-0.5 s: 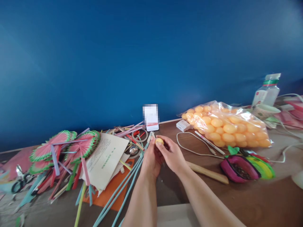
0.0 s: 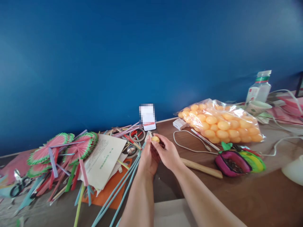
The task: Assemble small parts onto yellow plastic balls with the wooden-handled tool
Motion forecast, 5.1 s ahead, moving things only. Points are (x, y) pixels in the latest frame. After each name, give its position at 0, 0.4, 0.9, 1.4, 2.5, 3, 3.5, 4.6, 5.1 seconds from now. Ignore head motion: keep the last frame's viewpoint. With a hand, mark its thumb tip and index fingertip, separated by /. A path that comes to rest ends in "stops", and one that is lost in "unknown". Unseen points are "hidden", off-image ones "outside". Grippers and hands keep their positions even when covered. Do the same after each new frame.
left hand: (150, 136)/(157, 137) (149, 136)/(156, 136) (150, 137)/(155, 136) (150, 136)/(155, 136) (148, 137)/(155, 142) stops
right hand: (153, 141)/(153, 134) (153, 142)/(153, 132) (154, 142)/(153, 133) (153, 141)/(152, 133) (246, 126)/(239, 124) (238, 165)/(240, 172) (238, 164)/(233, 166) (236, 158)/(232, 163) (179, 135)/(177, 133)

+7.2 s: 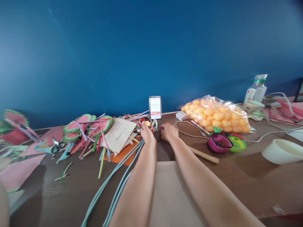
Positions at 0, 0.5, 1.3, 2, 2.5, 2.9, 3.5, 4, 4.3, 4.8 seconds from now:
yellow plastic ball: (147, 124) (149, 124) (149, 123) (147, 123) (150, 122) (152, 121) (153, 119) stops
left hand: (143, 122)/(148, 124) (144, 121)/(149, 124) (145, 121)/(150, 123) (143, 121)/(147, 123) (146, 120)/(151, 122) (148, 119)/(152, 120) (149, 118)/(154, 120) (151, 117)/(154, 120) stops
right hand: (162, 129)/(159, 129) (158, 129)/(158, 130) (161, 121)/(160, 121) (156, 133)/(157, 133) (160, 118)/(160, 119) (158, 120)/(159, 120) (157, 122)/(157, 122) stops

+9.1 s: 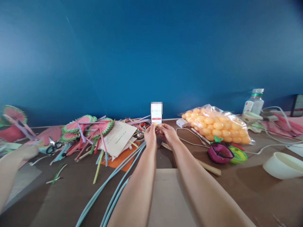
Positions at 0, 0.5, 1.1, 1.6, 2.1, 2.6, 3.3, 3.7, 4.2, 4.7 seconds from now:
yellow plastic ball: (156, 125) (156, 126) (157, 125) (154, 126) (156, 125) (156, 126) (156, 126) (150, 127) (148, 127) (153, 126)
wooden-handled hammer: (193, 159) (193, 159) (193, 159) (193, 159) (193, 159) (193, 159) (193, 159) (193, 159) (196, 159) (187, 143)
left hand: (153, 123)/(156, 125) (154, 123)/(157, 125) (154, 123)/(157, 126) (151, 123)/(154, 125) (153, 122)/(157, 125) (153, 122)/(156, 126) (154, 122)/(158, 125) (148, 125)/(149, 125) (148, 126)/(148, 125) (151, 126)/(152, 125)
right hand: (158, 124)/(159, 128) (158, 125)/(159, 128) (158, 125)/(159, 128) (160, 122)/(160, 125) (157, 125)/(157, 125) (158, 123)/(156, 125) (158, 123)/(156, 125) (159, 139)/(162, 134) (164, 142)/(164, 140) (164, 125)/(162, 123)

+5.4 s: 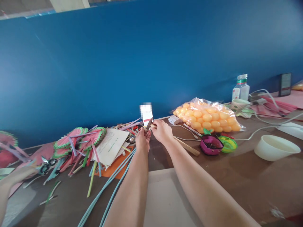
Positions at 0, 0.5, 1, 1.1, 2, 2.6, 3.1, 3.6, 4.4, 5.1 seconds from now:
wooden-handled hammer: (177, 140) (177, 140) (177, 141) (177, 141) (186, 152) (180, 153) stops
right hand: (153, 125)/(152, 125) (153, 126)/(152, 126) (153, 127)/(152, 127) (153, 127)/(152, 127) (157, 149)/(156, 144) (153, 128)/(150, 125) (149, 127)/(149, 124) (150, 128)/(149, 125) (150, 125)/(149, 125) (157, 115)/(154, 115)

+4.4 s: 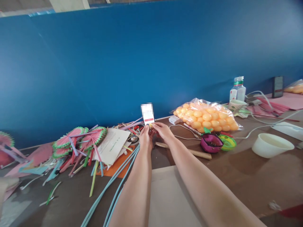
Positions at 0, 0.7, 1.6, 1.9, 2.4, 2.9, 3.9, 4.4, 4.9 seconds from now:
right hand: (152, 124)/(151, 125) (159, 114)/(157, 114) (214, 142)/(209, 143) (213, 142)/(211, 143) (214, 142)/(211, 144) (207, 133)/(210, 134) (155, 127)/(156, 126) stops

